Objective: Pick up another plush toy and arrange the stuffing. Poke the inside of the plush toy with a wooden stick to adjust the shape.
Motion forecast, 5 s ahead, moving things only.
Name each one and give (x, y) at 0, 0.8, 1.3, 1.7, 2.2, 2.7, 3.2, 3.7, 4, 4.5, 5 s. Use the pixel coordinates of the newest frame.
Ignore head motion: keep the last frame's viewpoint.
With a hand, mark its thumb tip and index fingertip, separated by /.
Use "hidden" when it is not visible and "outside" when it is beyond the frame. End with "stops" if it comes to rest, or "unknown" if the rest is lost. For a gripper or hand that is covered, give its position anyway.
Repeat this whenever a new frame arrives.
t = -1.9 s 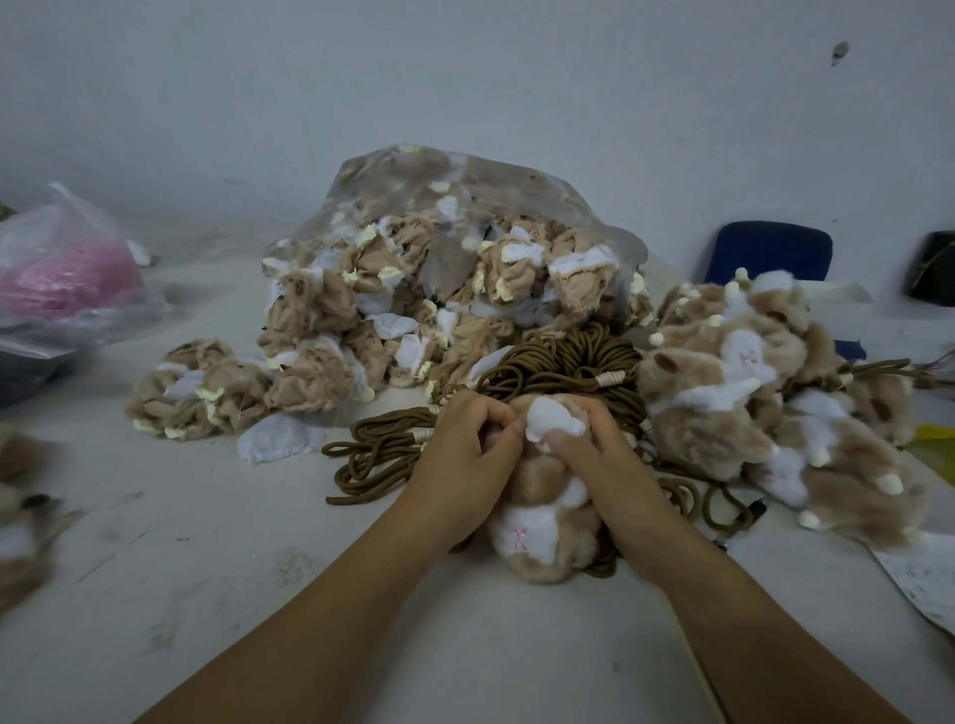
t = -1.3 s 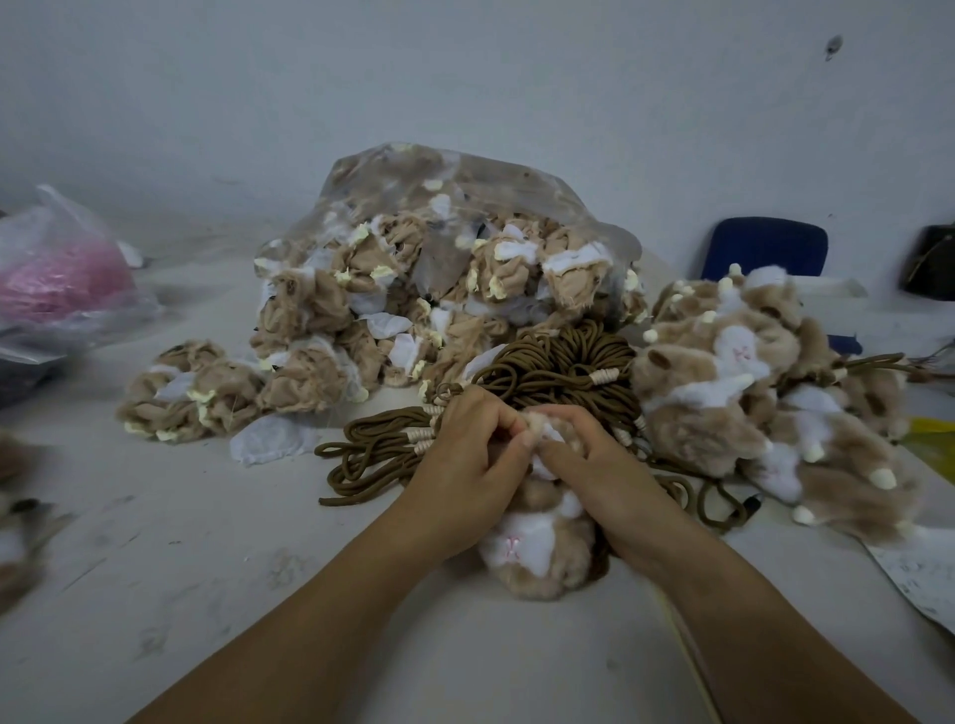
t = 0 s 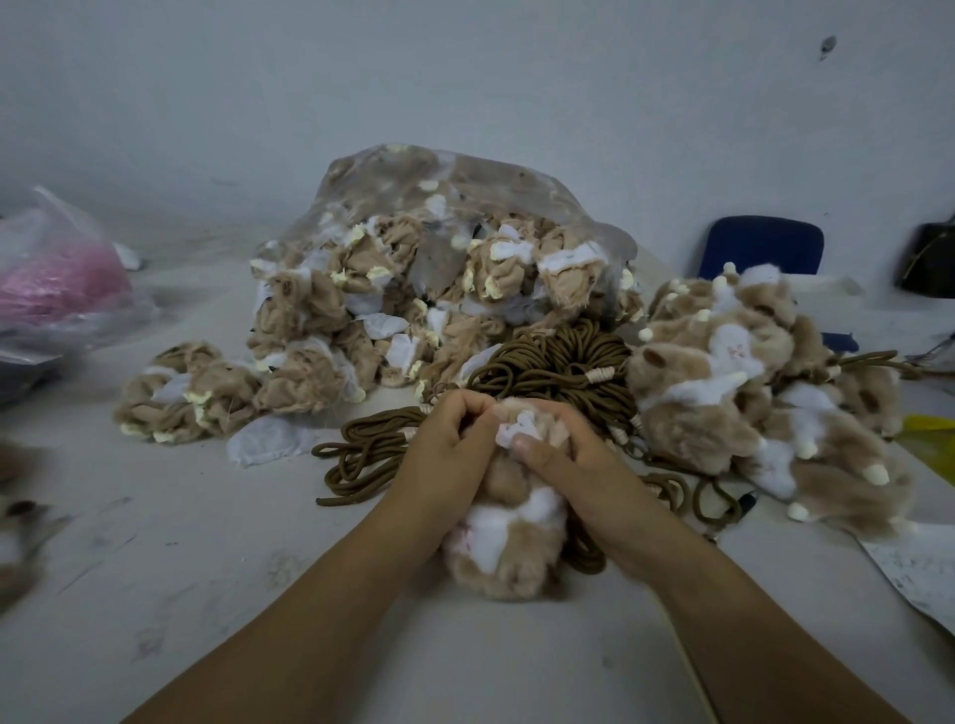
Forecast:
tan and white plush toy: (510, 500) (506, 492) (541, 467) (487, 457) (482, 472) (497, 485) (520, 519) (518, 499) (523, 507) (516, 497) (520, 512)
thin wooden stick: (658, 603) (658, 603) (658, 603) (658, 603) (677, 575) (628, 431) (624, 428) (612, 429) (617, 432) (628, 430) (604, 439)
left hand: (501, 405)/(507, 414) (490, 398)/(495, 408) (553, 438)/(542, 412) (485, 403)/(503, 404) (490, 415)/(511, 412) (506, 406)/(510, 400) (565, 454)/(574, 441) (502, 403)/(541, 434) (511, 409)/(549, 448) (506, 404)/(521, 394) (494, 405)/(537, 407)
right hand: (513, 433)/(509, 405) (526, 422)/(523, 414) (571, 392)/(556, 405) (589, 401)/(587, 441) (614, 485)/(638, 498) (574, 430)/(554, 427) (562, 439)/(541, 440) (567, 428)/(556, 439) (564, 428)/(552, 441) (580, 424)/(556, 424) (559, 435)/(542, 436)

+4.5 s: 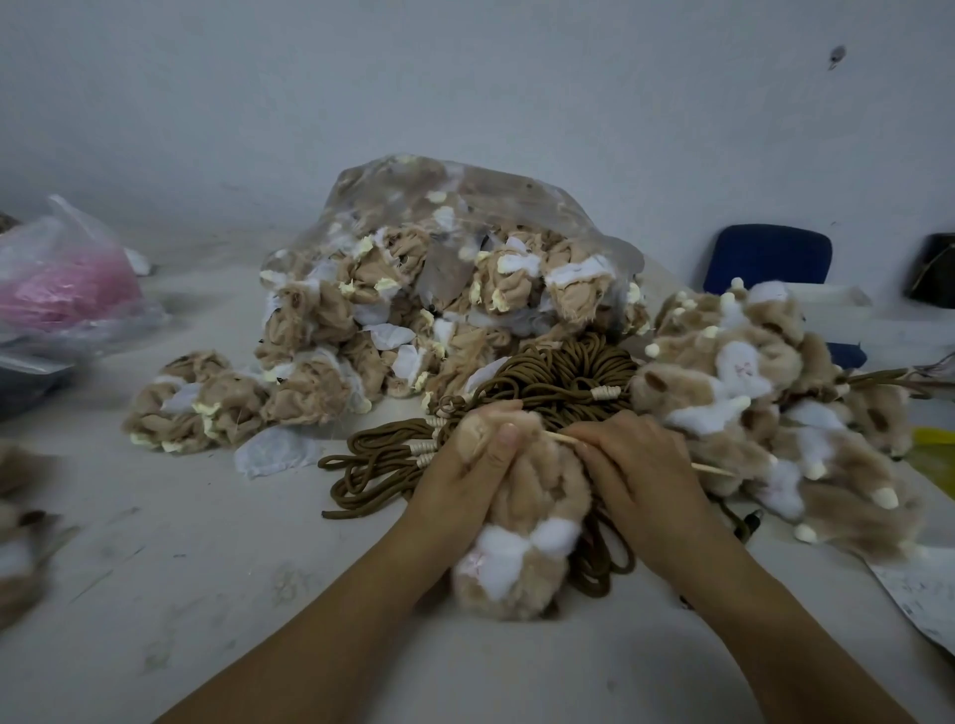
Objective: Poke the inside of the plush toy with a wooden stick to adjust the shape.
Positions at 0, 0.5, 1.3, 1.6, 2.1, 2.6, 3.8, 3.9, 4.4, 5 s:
tan and white plush toy: (521, 515) (525, 531) (518, 520) (525, 504) (512, 509) (521, 506) (515, 485) (525, 493) (527, 500) (507, 505)
thin wooden stick: (634, 454) (611, 465) (624, 463) (618, 480) (622, 473) (600, 477) (598, 472) (589, 472) (598, 473) (605, 481)
left hand: (512, 422)/(527, 411) (500, 423)/(543, 424) (462, 405)/(538, 434) (501, 421)/(530, 447) (467, 398)/(506, 406) (465, 401)/(512, 419) (469, 403)/(491, 432) (484, 410)/(509, 432) (496, 403)/(526, 417) (447, 382)/(506, 425)
right hand: (586, 442)/(561, 441) (564, 453)/(548, 454) (569, 451)/(558, 467) (566, 455)/(561, 465) (565, 451)/(578, 476) (556, 459)/(562, 487) (570, 445)/(581, 481) (563, 446)/(569, 483) (571, 447)/(570, 471) (557, 467)/(558, 483)

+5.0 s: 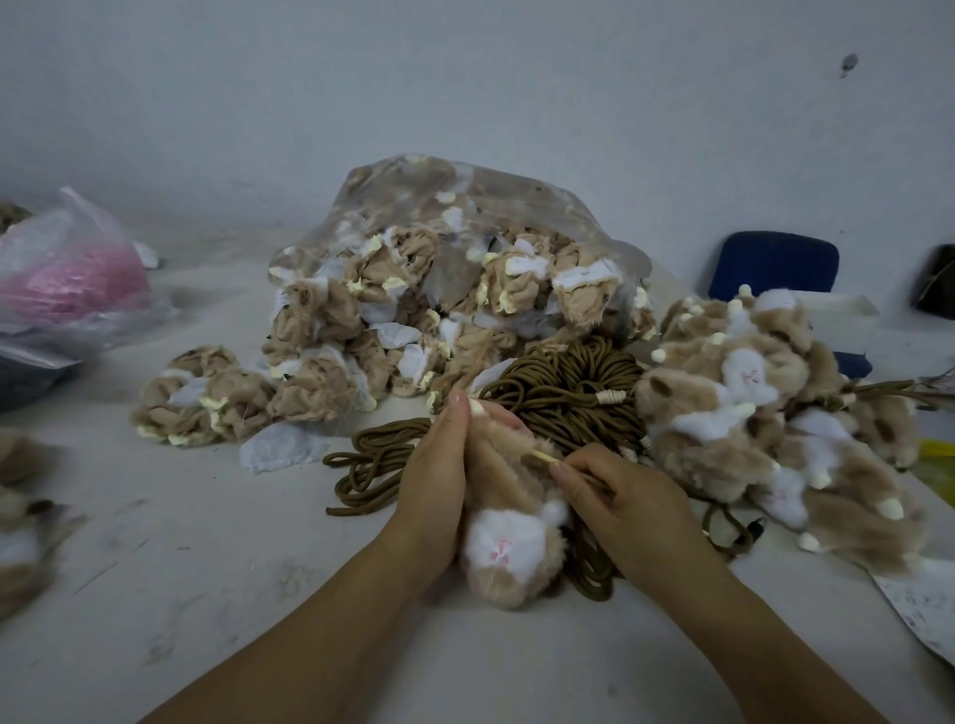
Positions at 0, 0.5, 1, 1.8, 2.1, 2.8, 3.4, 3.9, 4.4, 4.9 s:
tan and white plush toy: (512, 508) (529, 510) (517, 492) (512, 520) (535, 525) (535, 516) (536, 528) (532, 489) (512, 494) (518, 499)
thin wooden stick: (612, 487) (589, 488) (589, 485) (608, 499) (584, 489) (587, 488) (605, 479) (619, 472) (621, 473) (617, 480)
left hand: (454, 383)/(512, 427) (496, 414)/(519, 444) (469, 401)/(504, 390) (477, 398)/(515, 428) (496, 409)/(539, 441) (495, 411)/(540, 428) (497, 402)/(559, 450) (523, 455)/(541, 461) (511, 431)/(529, 438) (514, 434)/(536, 442)
right hand: (563, 471)/(562, 487) (554, 469)/(553, 494) (552, 470)/(562, 496) (564, 480)/(564, 487) (549, 469)/(561, 499) (548, 468)/(563, 502) (555, 468)/(560, 487) (583, 456)/(583, 473) (585, 462)/(583, 480) (581, 467)/(579, 484)

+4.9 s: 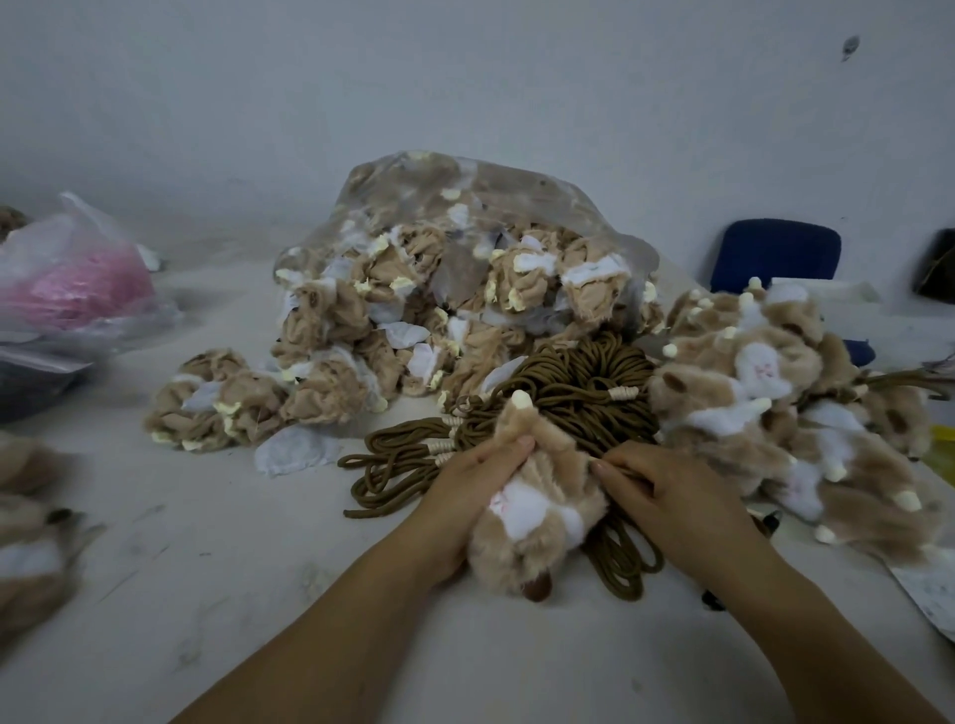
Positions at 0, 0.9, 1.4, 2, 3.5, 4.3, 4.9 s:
tan and white plush toy: (536, 497) (534, 499) (536, 433) (517, 469) (573, 492) (542, 461) (547, 492)
thin wooden stick: (634, 476) (637, 467) (644, 452) (665, 470) (628, 470) (612, 473) (610, 477)
left hand: (531, 433)/(552, 440) (526, 432)/(551, 446) (472, 381)/(522, 393) (520, 413)/(527, 426) (592, 444)/(607, 463) (513, 403)/(531, 433) (518, 391)/(554, 407)
right hand: (598, 465)/(595, 481) (606, 460)/(598, 477) (609, 439)/(602, 467) (620, 462)/(620, 483) (599, 457)/(595, 482) (586, 454)/(593, 491) (585, 459)/(583, 486)

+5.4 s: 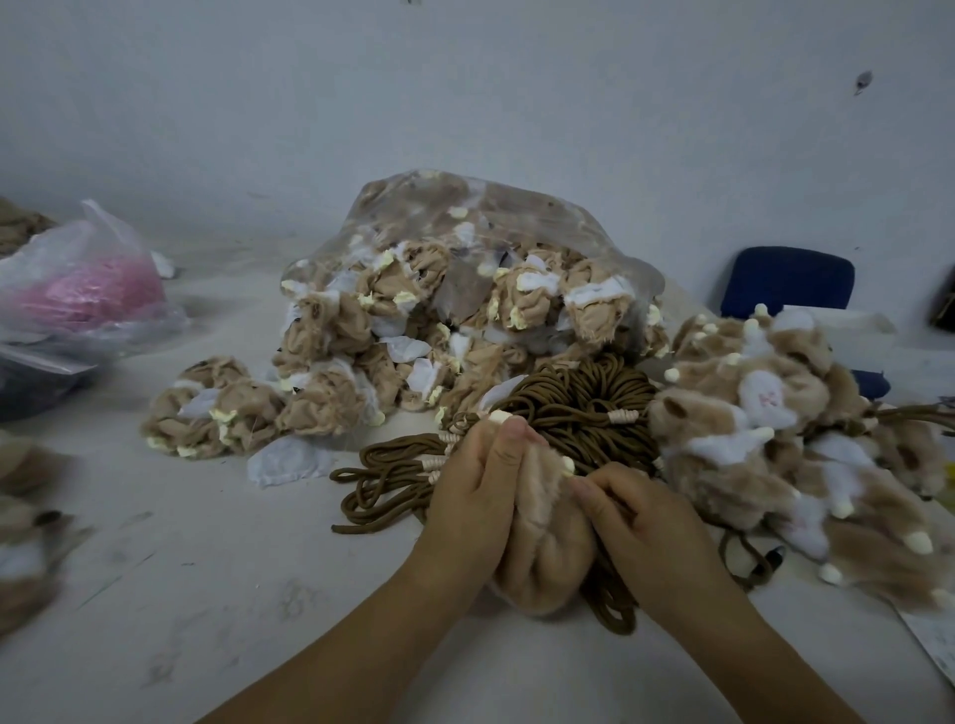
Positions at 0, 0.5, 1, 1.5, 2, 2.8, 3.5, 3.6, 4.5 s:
tan and white plush toy: (543, 519) (536, 516) (538, 504) (537, 509) (548, 518) (541, 523) (518, 503) (521, 499) (534, 507)
thin wooden stick: (604, 500) (595, 506) (590, 503) (603, 501) (620, 497) (633, 496) (605, 511) (605, 512) (599, 517)
left hand: (516, 419)/(546, 446) (481, 416)/(525, 405) (495, 423)/(541, 421) (512, 419)/(538, 431) (520, 432)/(554, 447) (503, 426)/(535, 453) (477, 409)/(499, 400) (484, 408)/(502, 395) (483, 415)/(525, 423)
right hand: (579, 480)/(575, 511) (574, 489)/(570, 517) (561, 473)/(559, 514) (582, 485)/(573, 508) (599, 483)/(576, 471) (615, 481)/(593, 468) (583, 494)/(570, 498) (591, 508)/(569, 506) (581, 509)/(571, 519)

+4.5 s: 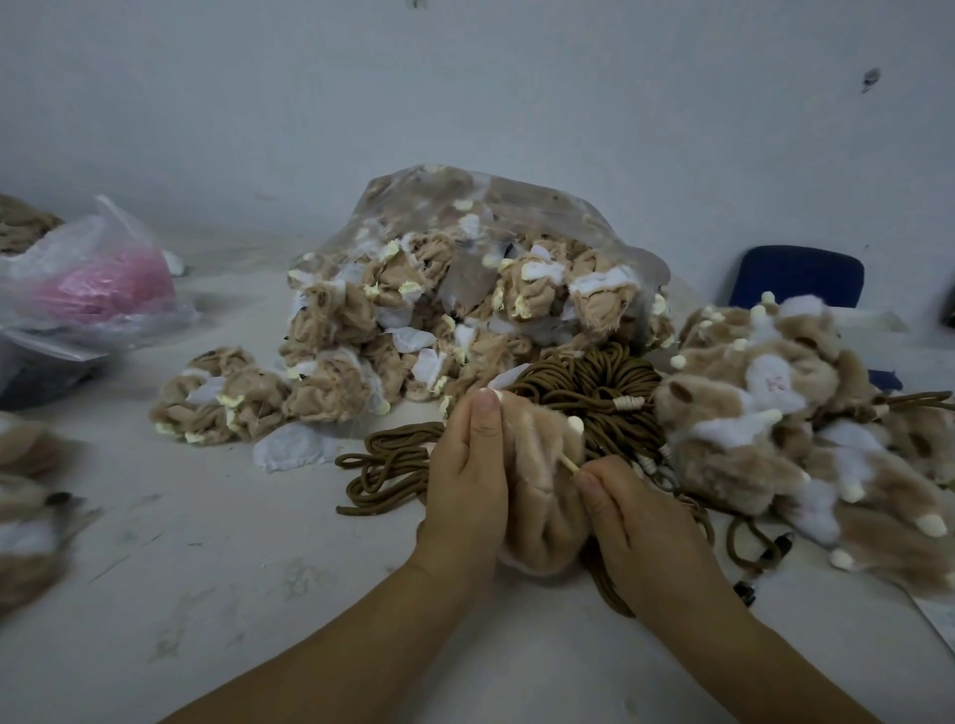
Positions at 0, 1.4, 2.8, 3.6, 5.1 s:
tan and white plush toy: (539, 484) (548, 518) (524, 515) (531, 497) (555, 440)
thin wooden stick: (604, 496) (602, 487) (632, 490) (613, 494) (651, 476)
left hand: (487, 392)/(529, 401) (544, 407)/(578, 450) (497, 388)/(512, 474) (499, 393)/(522, 441) (527, 427)/(553, 391)
right hand: (586, 486)/(576, 499) (577, 475)/(565, 486) (598, 468)/(590, 487) (586, 474)/(569, 484) (628, 464)/(618, 488)

